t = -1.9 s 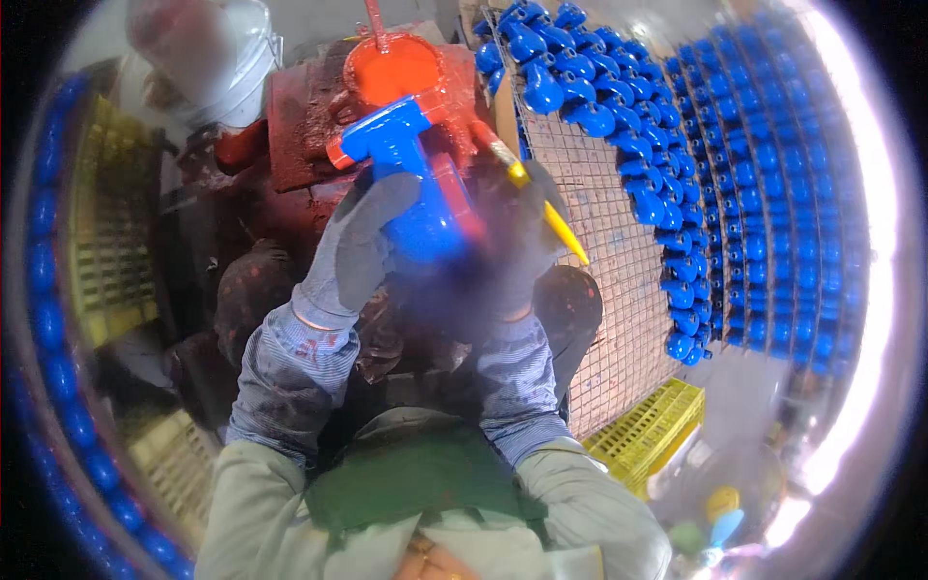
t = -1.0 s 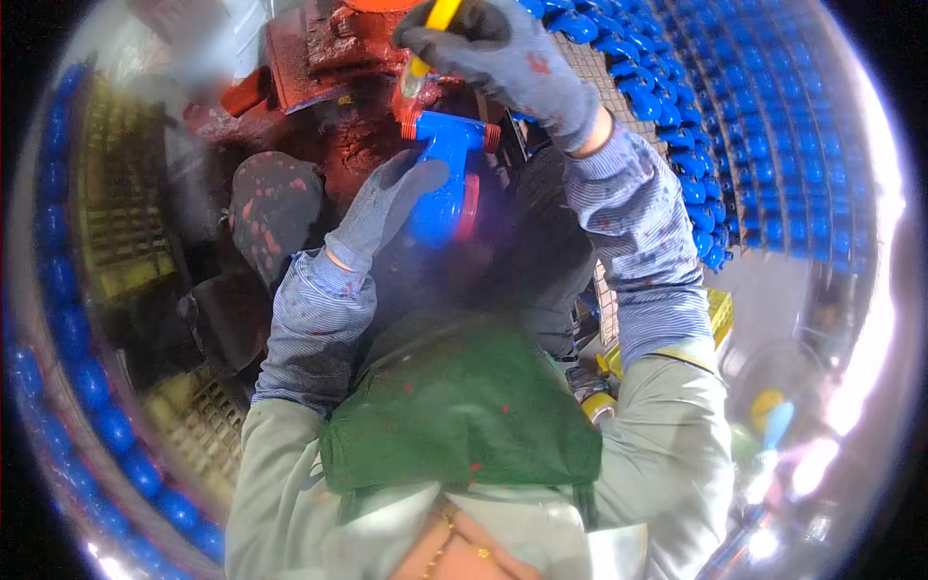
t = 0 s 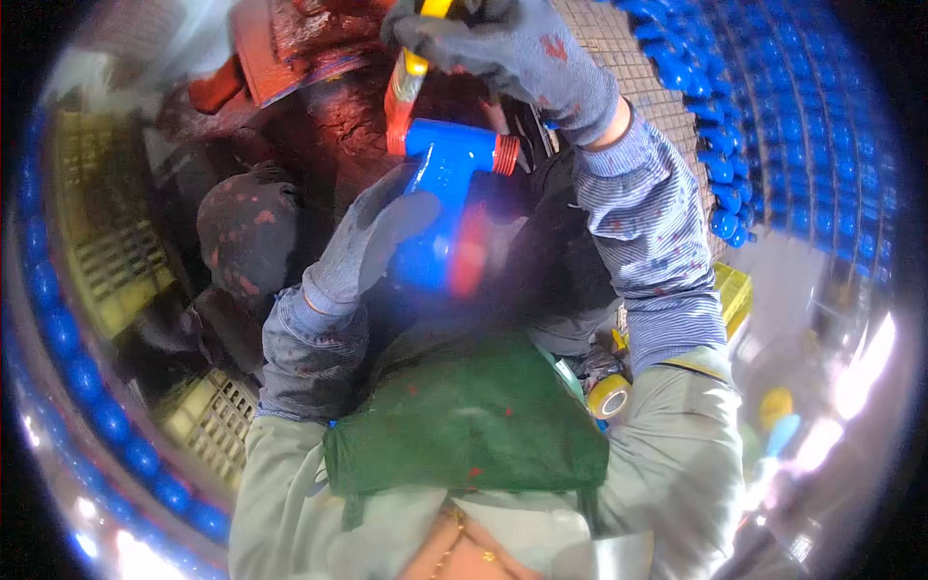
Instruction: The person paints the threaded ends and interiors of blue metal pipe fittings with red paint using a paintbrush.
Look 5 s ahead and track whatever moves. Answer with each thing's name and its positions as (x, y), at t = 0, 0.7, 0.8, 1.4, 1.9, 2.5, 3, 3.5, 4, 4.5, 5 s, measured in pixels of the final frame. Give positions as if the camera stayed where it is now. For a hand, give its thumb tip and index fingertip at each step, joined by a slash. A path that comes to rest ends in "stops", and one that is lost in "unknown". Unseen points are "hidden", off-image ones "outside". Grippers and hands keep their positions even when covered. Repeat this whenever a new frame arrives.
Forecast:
yellow-handled paintbrush: (418, 52) outside (609, 25) (538, 210) (515, 192) (522, 180) (473, 159) (474, 154) (538, 173) (678, 187) (695, 268)
blue pipe fitting with red ends: (441, 200) (371, 164) (359, 173) (406, 266) (337, 185) (294, 219) (169, 542) (209, 567) hidden hidden hidden
left hand: (425, 199)/(439, 168) (396, 189)/(338, 132) (384, 189)/(326, 150) (404, 263)/(403, 251) (363, 220)/(361, 192) (295, 253)/(294, 220) (186, 553)/(164, 537) (221, 561)/outside (213, 411)/(175, 412) (274, 292)/(226, 279) (611, 40)/(650, 25)
right hand: (407, 36)/(404, 25) outside (616, 23)/(584, 14) (535, 216)/(524, 180) (516, 190)/(506, 172) (533, 173)/(524, 145) (486, 162)/(463, 134) (484, 160)/(462, 132) (532, 178)/(529, 136) (667, 182)/(681, 172) (686, 252)/(700, 261)

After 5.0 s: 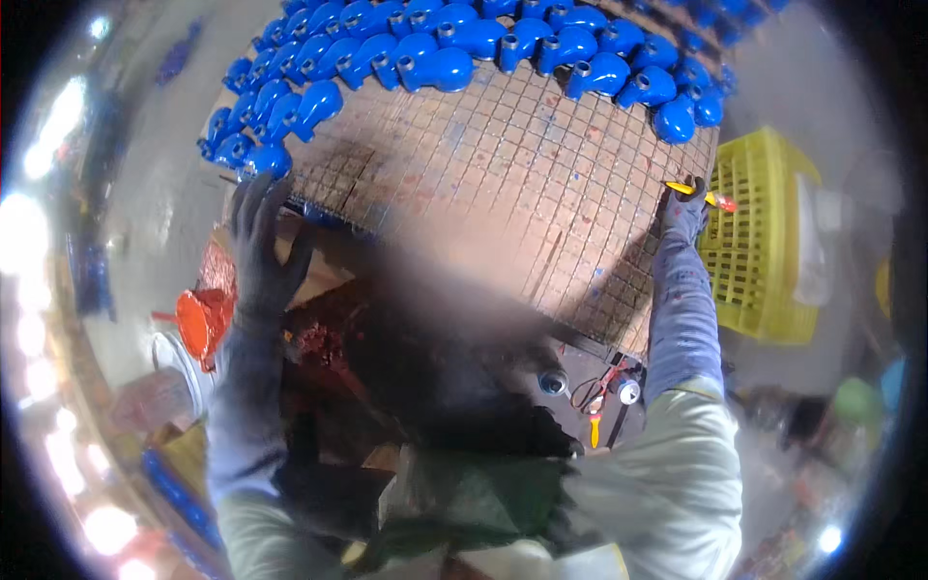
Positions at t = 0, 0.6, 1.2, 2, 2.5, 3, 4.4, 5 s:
blue pipe fitting: (283, 116) (406, 55) hidden hidden (340, 143) (340, 143) (340, 143) hidden
blue pipe fitting: (316, 106) (430, 83) (366, 163) (366, 163) (366, 163) (366, 163) (366, 163) hidden
blue pipe fitting: (447, 70) (447, 70) (447, 70) (536, 29) (419, 173) (428, 176) stops
blue pipe fitting: (410, 58) (410, 58) (410, 58) (458, 86) (457, 200) stops
blue pipe fitting: (525, 41) (525, 41) (525, 41) hidden hidden hidden (535, 99) (522, 208)
blue pipe fitting: (599, 74) (599, 74) (599, 74) (599, 74) (599, 74) (599, 74) (583, 122) (571, 231)
left hand: (299, 230)/(283, 189) (396, 91)/(386, 82) (390, 100)/(397, 64) (488, 64)/(489, 53) (388, 209)/(398, 195) (495, 108)/(515, 89) (571, 151)/(562, 136) (556, 56)/(555, 35)
right hand: (675, 188)/(699, 179) (670, 195)/(699, 185) (668, 199)/(697, 188) (666, 198)/(697, 183) (669, 195)/(697, 185) (668, 197)/(697, 186) (665, 202)/(696, 187) (660, 204)/(699, 187)

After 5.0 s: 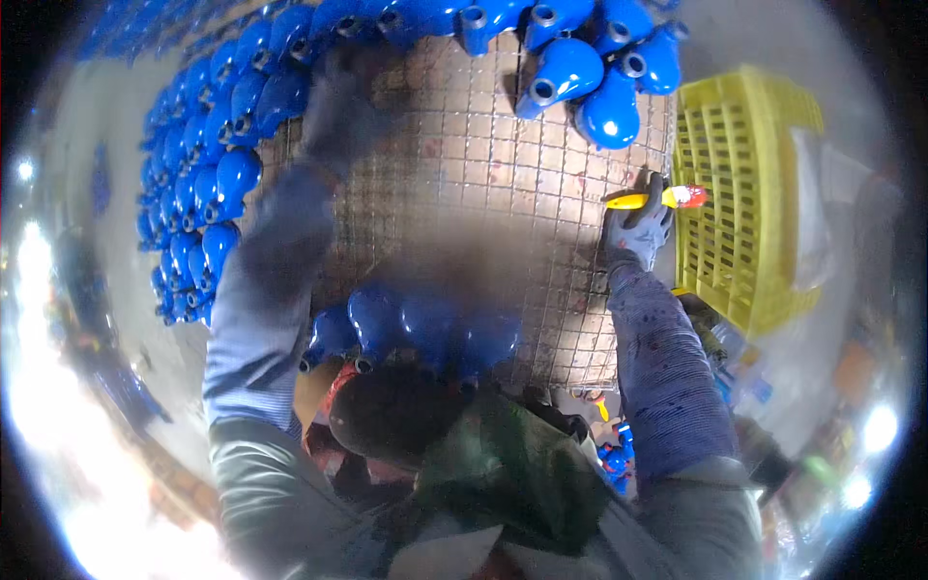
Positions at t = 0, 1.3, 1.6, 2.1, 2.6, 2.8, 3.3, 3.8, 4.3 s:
blue pipe fitting: hidden hidden (496, 47) (365, 200) (364, 212) (363, 217) (362, 228) stops
blue pipe fitting: (563, 71) (563, 71) (569, 68) (424, 202) (417, 228) (415, 238) stops
blue pipe fitting: (609, 113) (609, 113) (609, 113) (609, 113) (609, 113) (588, 125) (483, 254) stops
blue pipe fitting: hidden hidden hidden hidden hidden hidden (557, 38) (489, 102) (423, 176)
blue pipe fitting: hidden hidden hidden hidden hidden hidden (596, 46) (548, 93) (483, 164)
left hand: (408, 99)/(395, 68) (501, 40)/(521, 26) (527, 96)/(554, 88) (405, 251)/(424, 239) (626, 85)/(647, 87) (561, 96)/(579, 88) (507, 254)/(495, 224) (595, 44)/(610, 37) (507, 144)/(512, 118)

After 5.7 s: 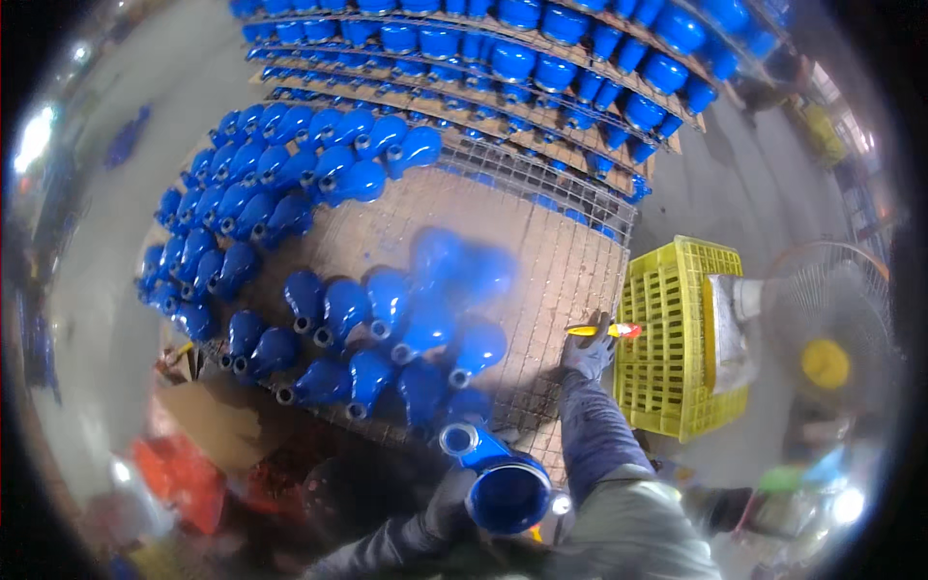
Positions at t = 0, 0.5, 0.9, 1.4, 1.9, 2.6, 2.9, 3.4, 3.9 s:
yellow-handled paintbrush: (605, 331) (595, 368) (469, 566) outside outside outside (140, 542) (156, 451) (151, 465)
blue pipe fitting: (497, 481) (443, 508) outside outside outside outside hidden outside outside
left hand: (484, 471)/(519, 463) (422, 518)/(424, 486) outside unknown
right hand: (575, 333)/(609, 314) (570, 363)/(591, 351) outside/(464, 547) outside outside outside (147, 554)/(128, 527) (158, 456)/(156, 445) (150, 472)/(149, 459)

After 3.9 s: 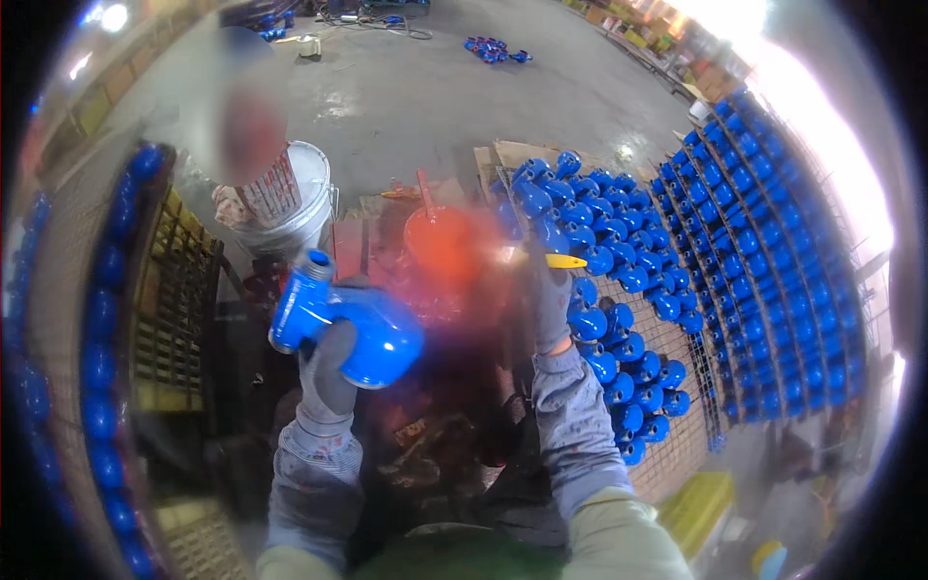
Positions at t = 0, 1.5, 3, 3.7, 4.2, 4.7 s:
yellow-handled paintbrush: (534, 258) (517, 317) (522, 314) (557, 268) (590, 336) (518, 268)
blue pipe fitting: (352, 328) (438, 363) (442, 358) (440, 342) (442, 355) (318, 299)
left hand: (338, 329)/(344, 292) (382, 319)/(451, 309) (404, 327)/(448, 318) (435, 339)/(449, 310) (446, 362)/(451, 318) (252, 313)/(308, 264)
right hand: (529, 258)/(523, 250) (514, 316)/(509, 297) (514, 315)/(512, 295) (562, 268)/(547, 263) (573, 329)/(581, 312) (518, 270)/(518, 256)

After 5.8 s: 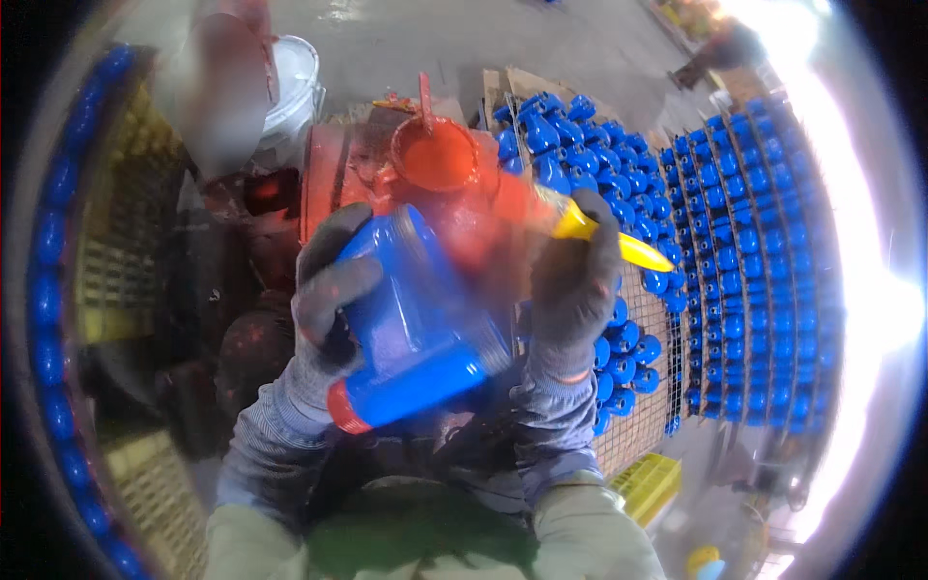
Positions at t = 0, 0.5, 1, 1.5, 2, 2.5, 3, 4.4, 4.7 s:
yellow-handled paintbrush: (580, 225) (577, 318) (571, 302) (562, 317) (515, 246) (499, 219) (603, 246) (518, 214) (542, 204)
blue pipe fitting: (410, 322) (432, 328) (395, 310) (373, 247) (364, 250) (371, 266) (400, 273) (382, 296) (395, 302)
left hand: (430, 319)/(352, 247) (426, 335)/(417, 295) (428, 346)/(412, 270) (411, 317)/(386, 249) (288, 225)/(395, 231) (346, 265)/(425, 264) (417, 336)/(397, 265) (362, 266)/(437, 286) (386, 279)/(469, 310)
right hand: (612, 241)/(581, 206) (581, 316)/(582, 295) (579, 294)/(588, 279) (563, 320)/(555, 306) (513, 243)/(497, 228) (491, 228)/(477, 203) (617, 245)/(605, 219) (483, 245)/(488, 227) (508, 242)/(503, 231)

